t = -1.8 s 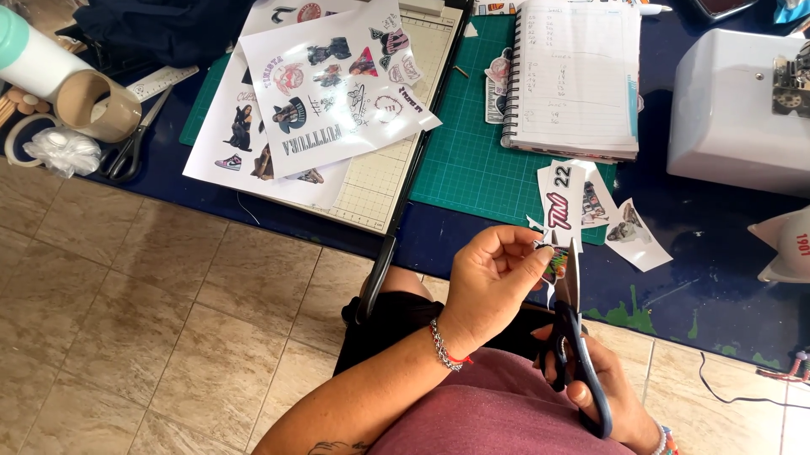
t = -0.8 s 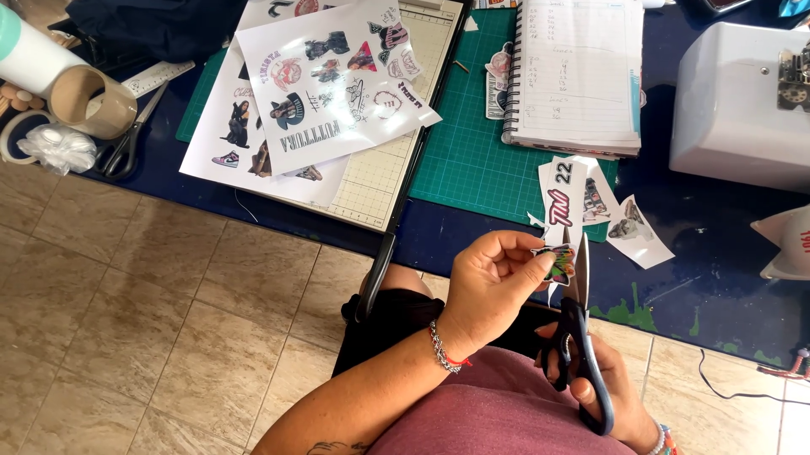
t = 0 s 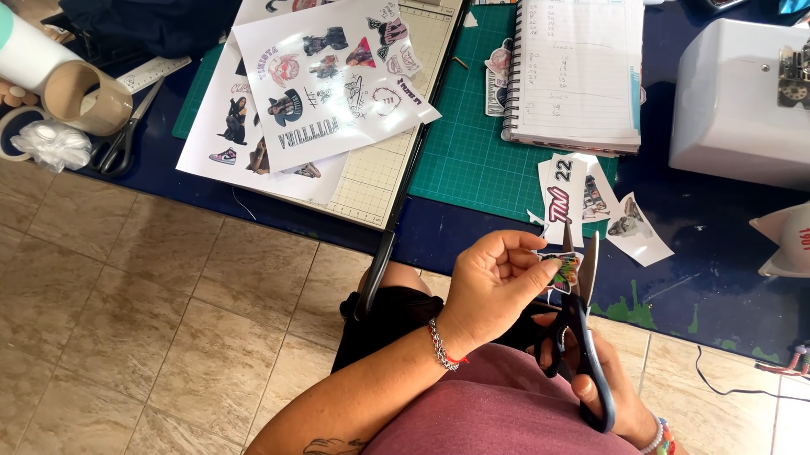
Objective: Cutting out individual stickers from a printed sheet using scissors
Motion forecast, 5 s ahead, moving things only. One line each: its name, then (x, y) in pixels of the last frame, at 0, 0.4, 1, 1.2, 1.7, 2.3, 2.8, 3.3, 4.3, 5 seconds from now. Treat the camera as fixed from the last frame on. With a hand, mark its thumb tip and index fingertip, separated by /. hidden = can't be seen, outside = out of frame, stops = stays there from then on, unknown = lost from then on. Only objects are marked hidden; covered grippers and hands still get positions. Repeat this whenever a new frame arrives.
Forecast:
large scissors with dark blue handles: (576, 308) (578, 307) (579, 304) (577, 305) (572, 305) (571, 305) (574, 306) (571, 309) (579, 304) (606, 273)
small green and multicolored sticker: (563, 270) (566, 271) (567, 272) (564, 269) (555, 266) (552, 259) (554, 264) (553, 264) (562, 266) (541, 226)
left hand: (555, 267)/(545, 248) (556, 269)/(548, 257) (556, 271)/(548, 261) (553, 268)/(545, 256) (542, 260)/(537, 249) (553, 266)/(539, 248) (555, 273)/(534, 245) (546, 262)/(526, 234) (558, 271)/(547, 254) (536, 228)/(535, 214)
right hand: (583, 382)/(536, 319) (583, 378)/(538, 321) (582, 377)/(540, 322) (582, 377)/(540, 325) (580, 377)/(539, 329) (576, 378)/(538, 327) (583, 378)/(541, 322) (583, 386)/(539, 330) (584, 375)/(543, 325) (603, 341)/(564, 301)

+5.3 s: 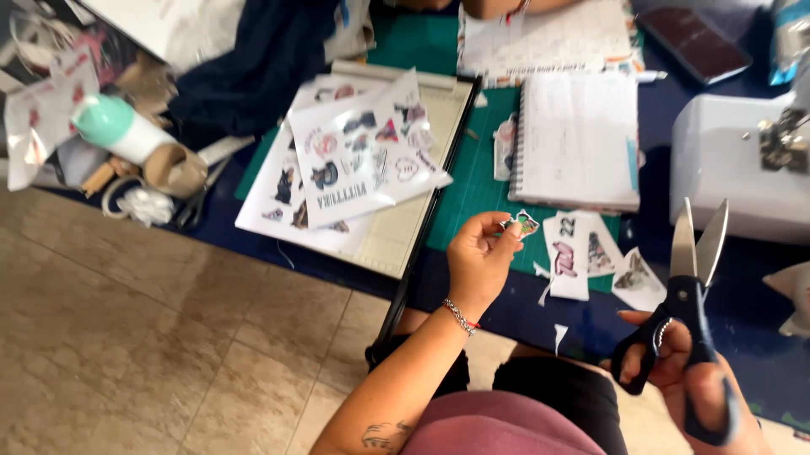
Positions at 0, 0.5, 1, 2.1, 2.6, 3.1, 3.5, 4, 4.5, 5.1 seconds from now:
large scissors with dark blue handles: (685, 297) (686, 292) (683, 300) (688, 300) (630, 385) (635, 388) (633, 392) (633, 391) (634, 390) (615, 385)
small green and multicolored sticker: (521, 226) (504, 138) (493, 148) stops
white paper with pink TINI sticker: (564, 259) (564, 259) (563, 266) (554, 231) (551, 309) (553, 336) (556, 342) (563, 346) (568, 339) (555, 285)
white paper with number 22 sticker: (567, 226) (567, 226) (566, 231) (559, 191) (578, 271) (586, 298) (587, 305) (596, 312) (598, 304) hidden
left hand: (516, 228)/(508, 220) (495, 150)/(485, 134) (592, 273)/(568, 214) (562, 236)/(561, 196) (558, 323)/(566, 274) (557, 350)/(570, 296) (560, 359)/(570, 301) (565, 364)/(583, 310) (574, 349)/(591, 299) (538, 280)/(551, 268)
right hand: (708, 372)/(625, 314) (688, 357)/(631, 308) (686, 368)/(633, 314) (659, 367)/(640, 308) (639, 429)/(613, 401) (648, 440)/(614, 408) (639, 453)/(616, 415) unknown

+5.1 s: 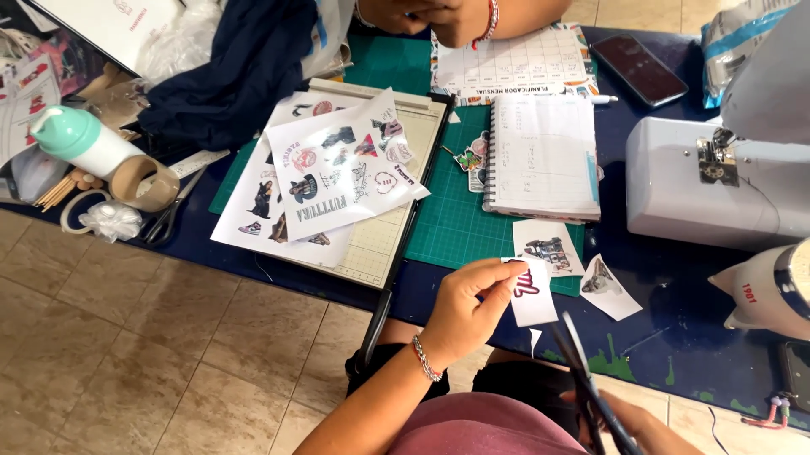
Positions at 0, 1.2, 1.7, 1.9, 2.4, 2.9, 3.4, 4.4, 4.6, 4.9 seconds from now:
large scissors with dark blue handles: (585, 379) (563, 349) (565, 347) (565, 346) (565, 346) (562, 348) (560, 353) (553, 364) stops
white paper with pink TINI sticker: (528, 286) (542, 307) (544, 307) (544, 306) (543, 305) (538, 302) (534, 304) (523, 306) (522, 307) (528, 311)
left hand: (513, 281)/(524, 269) (538, 320)/(524, 307) (541, 322)/(528, 307) (540, 321)/(528, 307) (538, 319)/(524, 304) (532, 313)/(521, 299) (525, 309)/(514, 292) (512, 299)/(498, 280) (512, 297)/(500, 278) (518, 301)/(511, 287)
right hand: outside/(559, 401) (567, 431)/(533, 357) (570, 424)/(531, 364) (571, 421)/(534, 362) (570, 423)/(534, 363) (571, 426)/(533, 370) (570, 431)/(531, 381) (570, 444)/(531, 393) (571, 447)/(531, 397) (570, 446)/(523, 390)

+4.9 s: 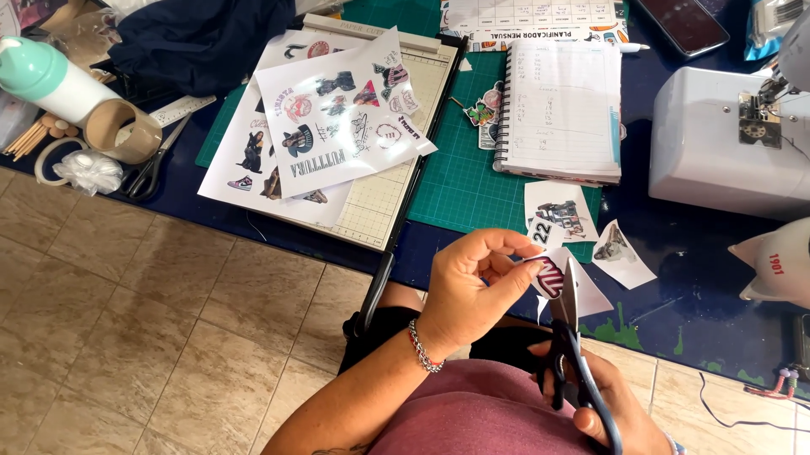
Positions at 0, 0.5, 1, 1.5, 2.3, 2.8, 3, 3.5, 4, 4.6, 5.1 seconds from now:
large scissors with dark blue handles: (564, 334) (566, 331) (567, 331) (585, 325) (592, 320) (589, 319) (588, 319) (585, 321) (589, 320) (582, 316) (581, 321)
white paper with pink TINI sticker: (548, 277) (552, 280) (550, 281) (568, 284) (577, 282) (574, 280) (572, 279) (564, 279) (567, 286) (555, 279) (554, 276)
left hand: (538, 266)/(531, 251) (545, 271)/(536, 256) (543, 272)/(535, 254) (555, 292)/(559, 266) (564, 293)/(561, 279) (561, 290)/(560, 275) (559, 287)/(562, 272) (565, 292)/(558, 265) (564, 297)/(561, 272) (552, 283)/(550, 269) (543, 276)/(543, 268)
right hand: (584, 416)/(532, 356) (587, 412)/(536, 351) (589, 414)/(536, 353) (601, 408)/(544, 344) (599, 400)/(549, 342) (594, 397)/(552, 343) (592, 396)/(552, 343) (589, 396)/(549, 343) (597, 396)/(548, 339) (592, 394)/(546, 341) (589, 398)/(546, 345)

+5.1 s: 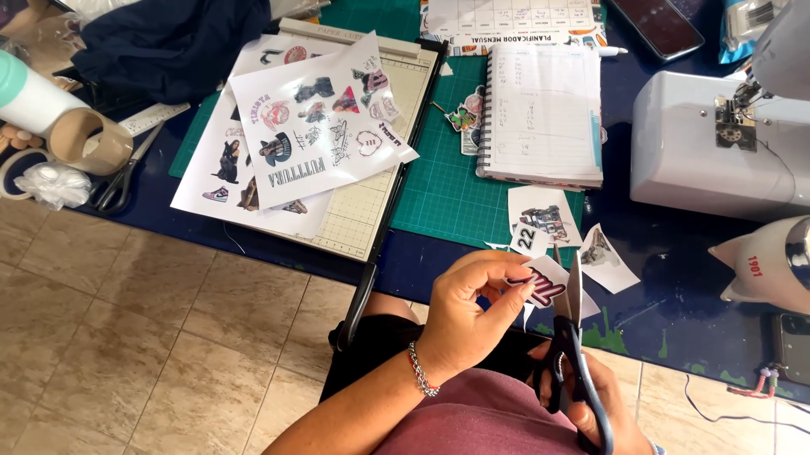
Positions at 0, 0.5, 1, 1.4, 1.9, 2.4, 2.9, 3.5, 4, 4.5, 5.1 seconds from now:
large scissors with dark blue handles: (567, 329) (564, 331) (561, 333) (559, 334) (556, 336) (554, 339) (554, 336) (551, 340) (557, 336) stops
white paper with pink TINI sticker: (538, 286) (534, 274) (534, 272) (535, 268) (539, 266) (539, 268) (544, 281) stops
left hand: (527, 286)/(527, 278) (541, 295)/(502, 241) (533, 291)/(500, 244) (528, 286)/(496, 240) (522, 277)/(490, 232) (521, 278)/(492, 231) (529, 290)/(502, 237) (528, 286)/(502, 234) (534, 287)/(516, 247) (537, 289)/(520, 251) (539, 291)/(520, 254)
right hand: (576, 409)/(532, 354) (575, 411)/(533, 356) (573, 415)/(532, 362) (574, 417)/(533, 365) (573, 417)/(531, 367) (574, 421)/(530, 371) (573, 423)/(524, 358) (569, 422)/(524, 366) (574, 420)/(526, 362) (576, 415)/(529, 357) (574, 412)/(530, 357)

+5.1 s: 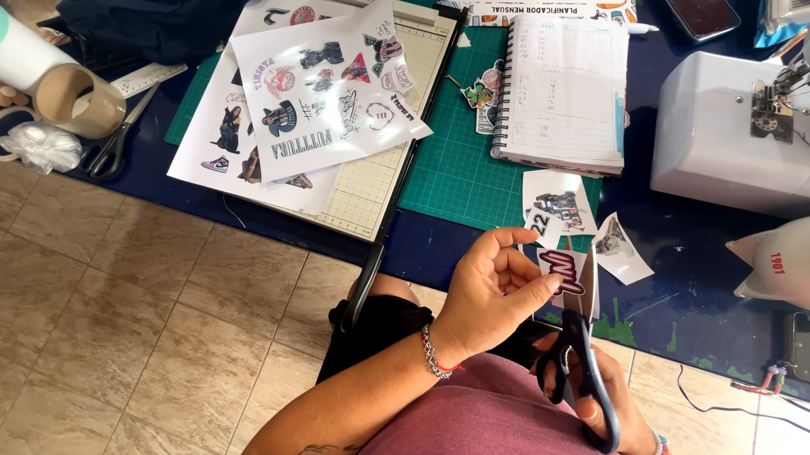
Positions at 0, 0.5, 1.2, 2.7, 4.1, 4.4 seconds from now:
white paper with pink TINI sticker: (562, 272) (563, 270) (561, 279) (557, 280) (566, 290) (565, 288)

